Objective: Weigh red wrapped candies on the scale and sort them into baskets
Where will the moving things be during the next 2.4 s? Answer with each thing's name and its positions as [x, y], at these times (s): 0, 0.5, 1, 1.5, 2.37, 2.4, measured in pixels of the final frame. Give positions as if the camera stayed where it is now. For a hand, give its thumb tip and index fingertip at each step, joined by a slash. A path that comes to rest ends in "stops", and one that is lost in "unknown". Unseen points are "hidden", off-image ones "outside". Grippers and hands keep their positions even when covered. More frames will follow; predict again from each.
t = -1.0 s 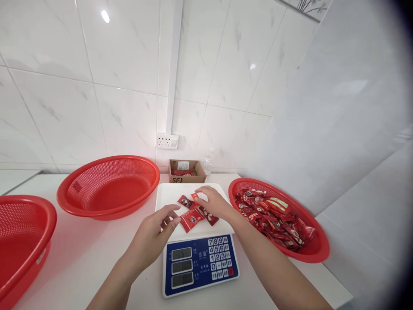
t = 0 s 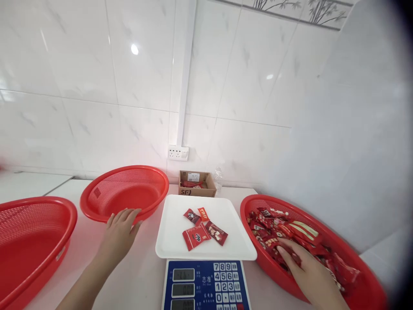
small dark red candy: [192, 216] [192, 216] [193, 213] [180, 211] [143, 203] [143, 203]
small orange-red candy: [203, 214] [203, 214] [206, 215] [182, 209] [145, 199] [144, 199]
square red candy packet: [196, 236] [196, 236] [205, 236] hidden hidden hidden
left hand: [140, 220]/[143, 212] [151, 212]/[157, 206] [222, 255]/[219, 222] [223, 241]/[215, 218] [178, 201]/[176, 192] [184, 205]/[183, 195]

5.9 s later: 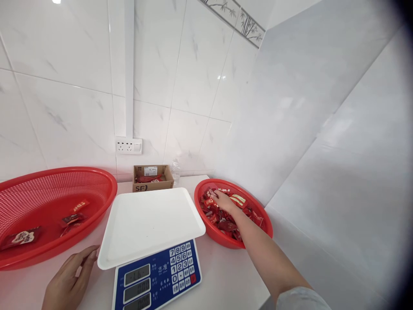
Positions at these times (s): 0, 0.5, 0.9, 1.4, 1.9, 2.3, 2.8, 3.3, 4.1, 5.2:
small orange-red candy: hidden [213, 193] [159, 213] [129, 220] [129, 220] hidden hidden hidden [127, 223] [117, 229]
red candy packet with gold picture: hidden hidden [162, 222] [152, 235] [152, 235] [152, 235] [152, 235] [157, 216] [152, 209] [152, 209]
dark red candy packet with white emblem: hidden [218, 182] [169, 193] [170, 210] [167, 221] [161, 218] [172, 215] [171, 213] [172, 208] [172, 208]
right hand: [212, 196]/[211, 197] [216, 186]/[216, 187] [168, 198]/[169, 196] [173, 213]/[171, 206] [184, 218]/[171, 213] [171, 225]/[156, 223] [181, 219]/[167, 217] [178, 217]/[166, 213] [217, 215]/[213, 203] [231, 206]/[230, 194]

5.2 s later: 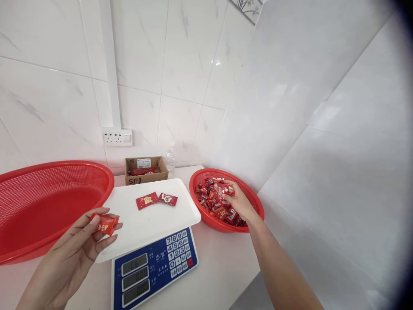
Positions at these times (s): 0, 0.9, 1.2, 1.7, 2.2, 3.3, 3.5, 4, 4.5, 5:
small orange-red candy: [105, 225] [106, 224] [107, 224] [140, 235] [166, 209] [164, 210] stops
small dark red candy with white lettering: hidden [160, 213] [155, 215] [144, 217] stops
left hand: [100, 221]/[99, 212] [104, 219]/[108, 211] [106, 220]/[109, 211] [143, 239]/[147, 227] [134, 235]/[138, 218] [132, 236]/[138, 219] [131, 236]/[137, 219] [132, 235]/[138, 219] [129, 233]/[133, 217] [136, 229]/[141, 211]
right hand: [224, 194]/[223, 182] [168, 211]/[159, 207] [160, 220]/[152, 214] [138, 241]/[136, 235] [165, 209]/[164, 206] [169, 211]/[165, 207] [165, 211]/[161, 207] [150, 221]/[147, 218] [203, 193]/[208, 181] [198, 199]/[199, 190]

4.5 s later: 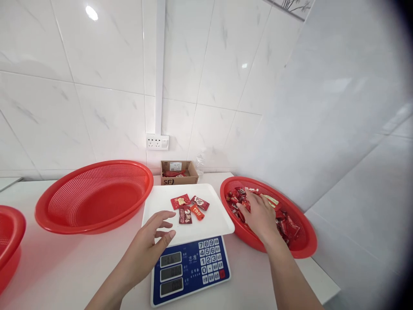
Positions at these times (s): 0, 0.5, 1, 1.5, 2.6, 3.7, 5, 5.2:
left hand: [174, 228]/[175, 214] [178, 225]/[181, 210] [181, 217]/[182, 207] [134, 201]/[130, 191] [207, 213]/[200, 206] [117, 185]/[113, 178] [132, 226]/[135, 224] [132, 226]/[134, 223]
right hand: [239, 202]/[244, 190] [233, 207]/[232, 198] [235, 210]/[234, 200] [234, 211]/[233, 201] [234, 212]/[233, 204] [232, 213]/[231, 204] unknown

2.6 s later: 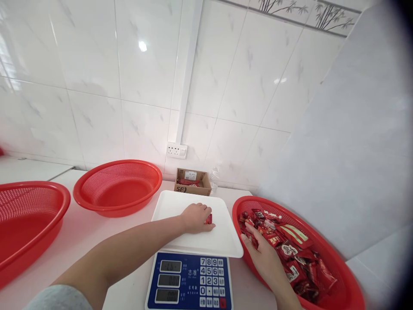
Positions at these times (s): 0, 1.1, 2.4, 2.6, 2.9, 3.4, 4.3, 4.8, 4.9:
red candy with white striped ends: hidden hidden hidden hidden hidden [259, 228] [188, 220] stops
left hand: [215, 227]/[208, 218] [137, 182]/[135, 176] [143, 222]/[146, 221] [143, 222]/[145, 220] [143, 221]/[145, 220] stops

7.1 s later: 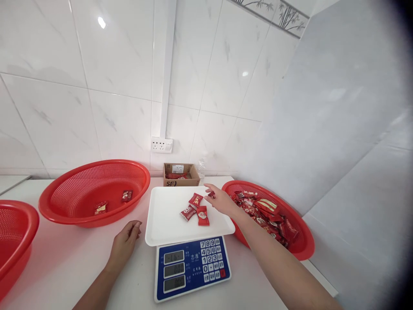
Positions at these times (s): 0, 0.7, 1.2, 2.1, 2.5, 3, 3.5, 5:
square red candy with round logo: [203, 216] [201, 217] [193, 213] [196, 216] [198, 212] stops
dark red candy with white emblem: [211, 195] hidden hidden hidden [197, 203] [201, 202] [204, 204] [204, 204]
right hand: [206, 196]/[203, 184] [196, 211]/[195, 200] [186, 217]/[186, 198] [198, 218]/[192, 206] [195, 219]/[192, 208] [186, 222]/[184, 211] [229, 202]/[224, 196] [237, 220]/[236, 215]

